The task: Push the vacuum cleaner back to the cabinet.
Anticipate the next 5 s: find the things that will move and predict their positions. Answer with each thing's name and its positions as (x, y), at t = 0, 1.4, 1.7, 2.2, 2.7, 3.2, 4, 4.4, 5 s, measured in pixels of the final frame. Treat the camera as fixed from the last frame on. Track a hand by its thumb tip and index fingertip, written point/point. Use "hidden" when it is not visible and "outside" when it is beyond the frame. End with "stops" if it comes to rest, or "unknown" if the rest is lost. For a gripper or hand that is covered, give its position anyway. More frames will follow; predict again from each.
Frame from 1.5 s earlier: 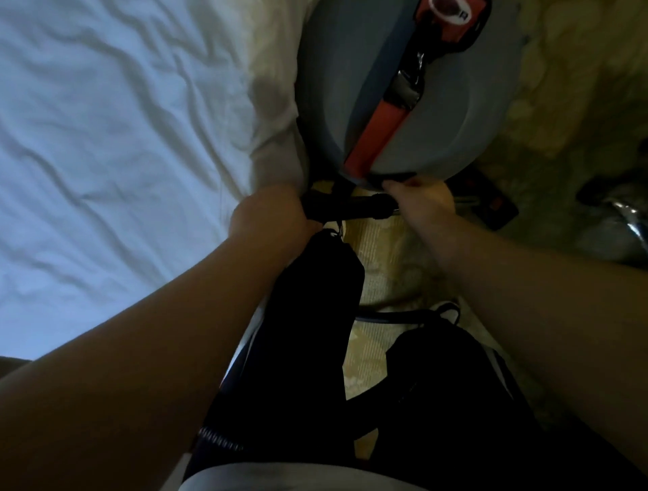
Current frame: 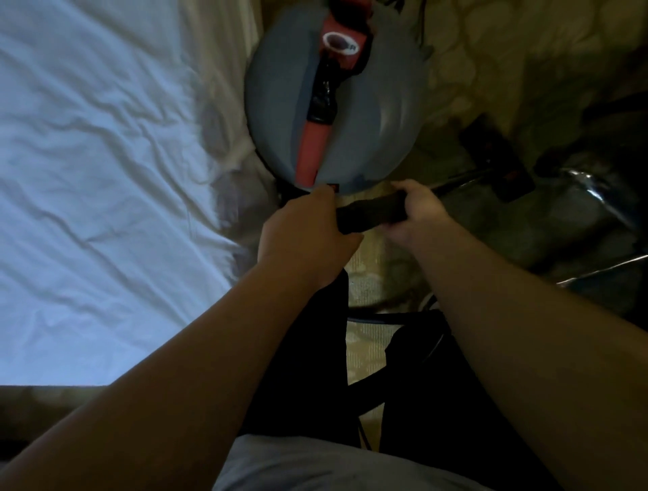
blue canister vacuum cleaner: (336, 96) (329, 98) (331, 100) (332, 86) (327, 67) (325, 63) outside outside outside
metal vacuum wand with black handle and hose: (395, 208) (426, 113) (434, 106) (433, 115) (412, 69) (406, 39) outside outside outside
left hand: (358, 225)/(336, 210) (338, 85)/(322, 71) (338, 82)/(323, 63) (336, 57)/(327, 40) (346, 32)/(339, 11) (346, 56)/(325, 6) outside outside outside
right hand: (386, 183)/(384, 189) (357, 115)/(421, 75) (359, 109)/(416, 64) (408, 81)/(453, 106) (363, 70)/(404, 75) (361, 62)/(409, 36) outside outside outside

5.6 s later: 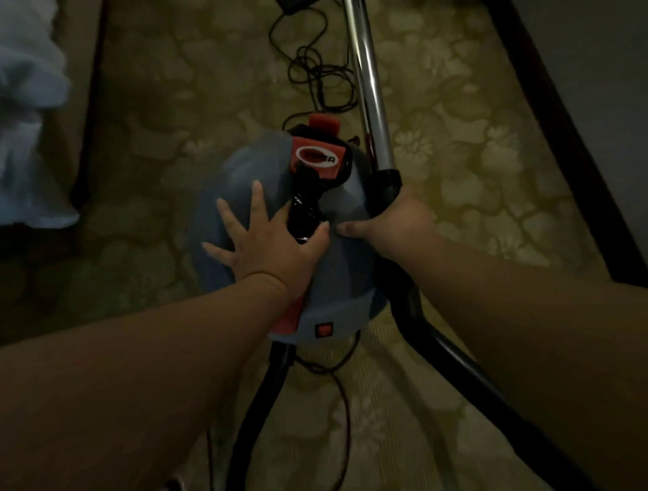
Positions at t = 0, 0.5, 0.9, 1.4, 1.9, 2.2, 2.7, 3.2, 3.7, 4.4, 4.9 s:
blue canister vacuum cleaner: (292, 235) (325, 90) (352, 15) outside outside outside outside outside outside outside outside
metal vacuum wand with black handle and hose: (387, 197) (401, 53) outside outside outside outside outside outside outside outside outside
left hand: (325, 224)/(298, 207) (353, 72)/(328, 70) outside outside outside outside outside outside outside outside outside
right hand: (334, 224)/(386, 191) (362, 74)/(401, 60) outside outside outside outside outside outside outside outside outside

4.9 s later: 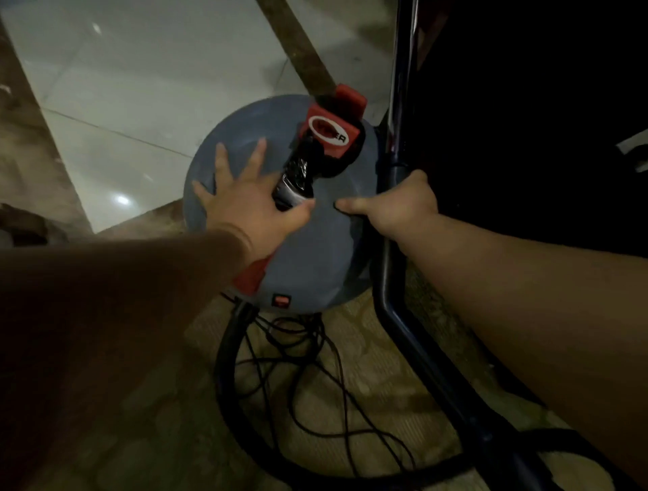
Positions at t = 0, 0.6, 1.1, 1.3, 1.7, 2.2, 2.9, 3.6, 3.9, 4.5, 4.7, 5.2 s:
blue canister vacuum cleaner: (289, 202) (300, 172) (266, 166) (219, 144) (246, 110) (285, 65) (295, 74) (356, 46) (354, 41) outside stops
metal vacuum wand with black handle and hose: (395, 182) (396, 128) (341, 115) (283, 78) (310, 33) outside outside (402, 9) outside outside outside outside
left hand: (312, 205)/(290, 168) (314, 135)/(307, 110) (249, 125)/(249, 105) (190, 91)/(185, 71) (226, 34)/(218, 28) outside outside outside outside outside outside outside
right hand: (336, 198)/(398, 180) (339, 136)/(399, 134) (282, 121)/(352, 121) (226, 91)/(293, 87) (250, 38)/(322, 47) outside/(377, 11) outside/(367, 13) outside/(389, 18) outside outside outside outside

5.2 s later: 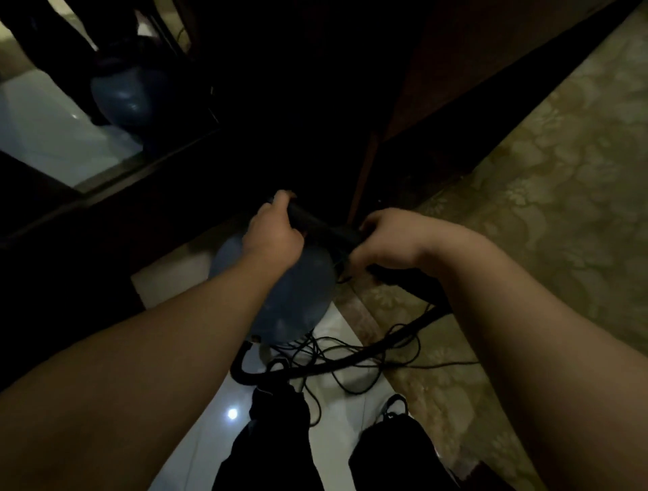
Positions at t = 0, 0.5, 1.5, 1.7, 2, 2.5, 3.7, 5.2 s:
blue canister vacuum cleaner: (273, 283) (273, 283) (273, 283) (273, 283) (273, 283) (273, 283) (273, 283) (262, 272)
metal vacuum wand with black handle and hose: (314, 225) (233, 184) (211, 140) (211, 130) (216, 93) (235, 59) (295, 201) hidden
left hand: (297, 225)/(294, 199) (232, 201)/(231, 166) (215, 159)/(207, 134) (202, 143)/(197, 119) (207, 107)/(200, 89) (220, 79)/(228, 29) (294, 214)/(290, 186) (248, 273)/(248, 257)
right hand: (353, 269)/(357, 253) (247, 225)/(253, 205) (218, 115)/(249, 97) (219, 128)/(247, 124) (216, 45)/(247, 96) (251, 50)/(260, 67) (261, 291)/(274, 287) (266, 272)/(310, 244)

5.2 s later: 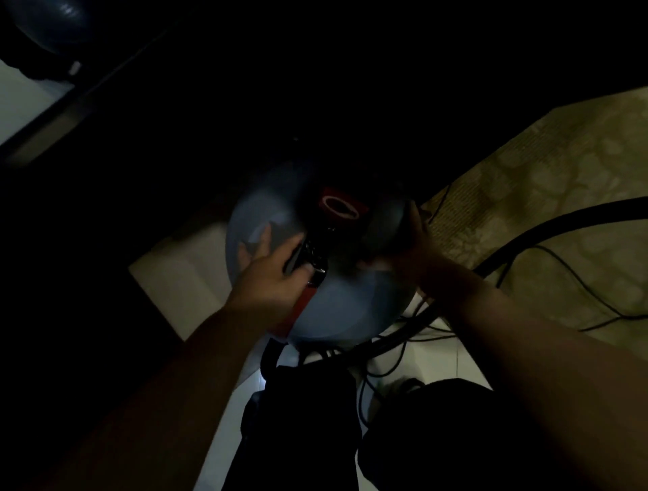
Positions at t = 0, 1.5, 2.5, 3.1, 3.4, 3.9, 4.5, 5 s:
blue canister vacuum cleaner: (322, 253) (288, 240) (275, 251) stops
metal vacuum wand with black handle and hose: hidden (433, 279) (516, 335) outside hidden hidden hidden hidden
left hand: (310, 263)/(304, 233) (367, 274)/(361, 234) (477, 375)/(453, 334) outside outside unknown
right hand: (345, 259)/(400, 198) (414, 291)/(440, 279) (562, 428)/(554, 409) unknown

